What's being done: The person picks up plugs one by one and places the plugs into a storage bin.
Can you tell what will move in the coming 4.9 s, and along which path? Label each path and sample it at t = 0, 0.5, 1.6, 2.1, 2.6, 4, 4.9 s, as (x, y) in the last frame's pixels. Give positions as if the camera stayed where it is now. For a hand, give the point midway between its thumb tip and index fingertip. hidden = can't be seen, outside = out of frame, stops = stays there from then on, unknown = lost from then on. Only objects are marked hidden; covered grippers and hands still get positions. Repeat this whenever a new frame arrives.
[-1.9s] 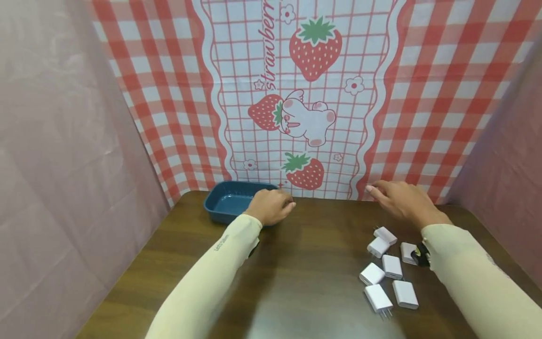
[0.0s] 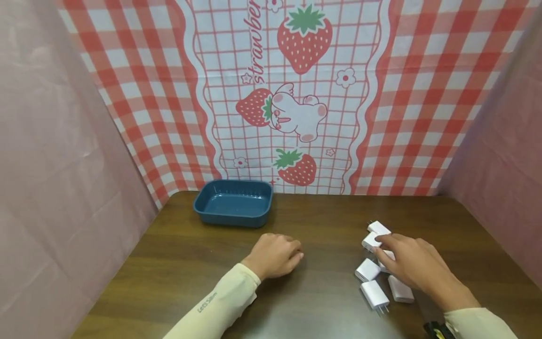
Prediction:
blue plastic storage bin: (234, 203) (234, 203) (240, 207) (260, 215) (276, 221) (298, 225) (298, 226)
left hand: (304, 251) (297, 240) (288, 228) (310, 241) (329, 252) (344, 253) (264, 229)
right hand: (377, 245) (383, 250) (385, 255) (387, 258) (385, 255) (381, 258) (366, 265)

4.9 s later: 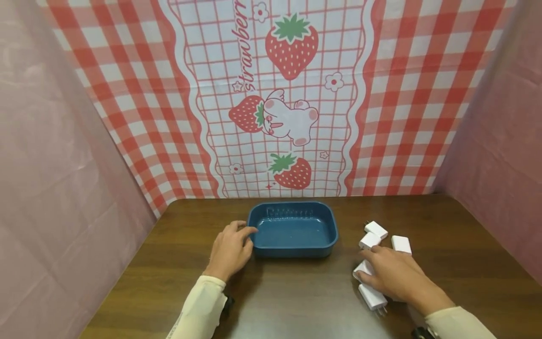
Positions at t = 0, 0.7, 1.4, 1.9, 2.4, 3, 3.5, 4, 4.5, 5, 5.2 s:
blue plastic storage bin: (292, 229) (291, 228) (297, 228) (301, 230) (303, 230) (308, 229) stops
white charger plug: (362, 269) (361, 267) (360, 249) (342, 235) (329, 231) (324, 235) stops
left hand: (259, 233) (259, 237) (265, 240) (273, 240) (276, 240) (279, 239) (279, 240) (280, 242) stops
right hand: (362, 266) (360, 265) (360, 245) (346, 233) (329, 230) (325, 232) (326, 225) (344, 217) (372, 224) (391, 235) (399, 239)

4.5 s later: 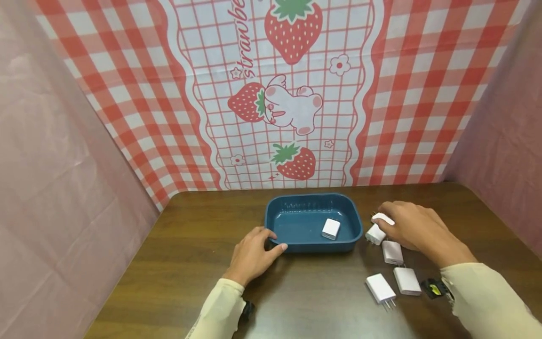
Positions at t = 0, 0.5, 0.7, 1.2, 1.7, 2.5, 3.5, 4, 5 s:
white charger plug: (410, 236) (410, 236) (410, 236) (410, 236) (410, 236) (411, 236) (415, 241) (416, 247) (399, 237)
right hand: (379, 217) (400, 229) (409, 233) (416, 243) (416, 249) (411, 233) (414, 236) (417, 245) (399, 233)

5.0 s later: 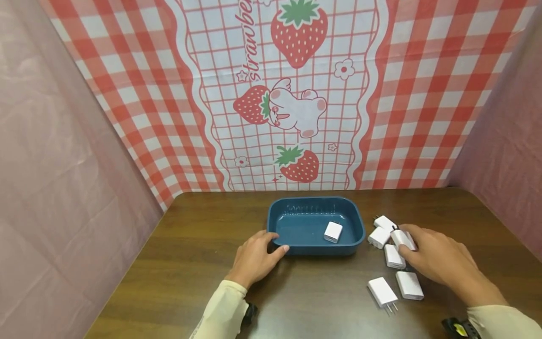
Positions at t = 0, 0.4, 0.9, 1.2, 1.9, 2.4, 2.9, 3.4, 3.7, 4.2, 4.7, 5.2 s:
white charger plug: (401, 240) (388, 233) (370, 227) (357, 224) (321, 228) (308, 231) (305, 235) stops
right hand: (402, 236) (388, 230) (371, 224) (359, 221) (323, 227) (310, 229) (310, 230) (314, 226) (326, 220) (351, 222) (383, 234) (402, 256)

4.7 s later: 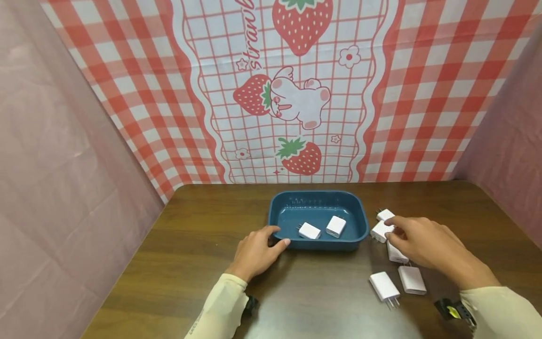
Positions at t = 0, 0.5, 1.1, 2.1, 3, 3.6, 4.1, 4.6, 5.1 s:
white charger plug: (412, 280) (412, 280) (410, 278) (414, 280) (391, 257) (361, 229) (332, 213) (298, 216) (285, 218)
right hand: (387, 229) (406, 252) (407, 265) (412, 276) (391, 255) (361, 226) (334, 212) (301, 212) (289, 212)

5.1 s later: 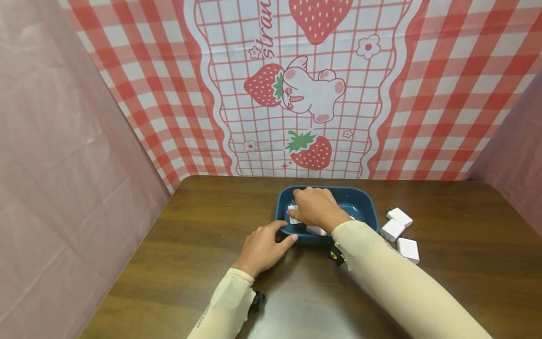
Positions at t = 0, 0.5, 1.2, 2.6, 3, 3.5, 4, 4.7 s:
white charger plug: (294, 214) (289, 216) (294, 225) stops
right hand: (297, 208) (293, 213) (296, 210) (375, 197) (398, 203) (402, 213) (394, 213) (392, 212)

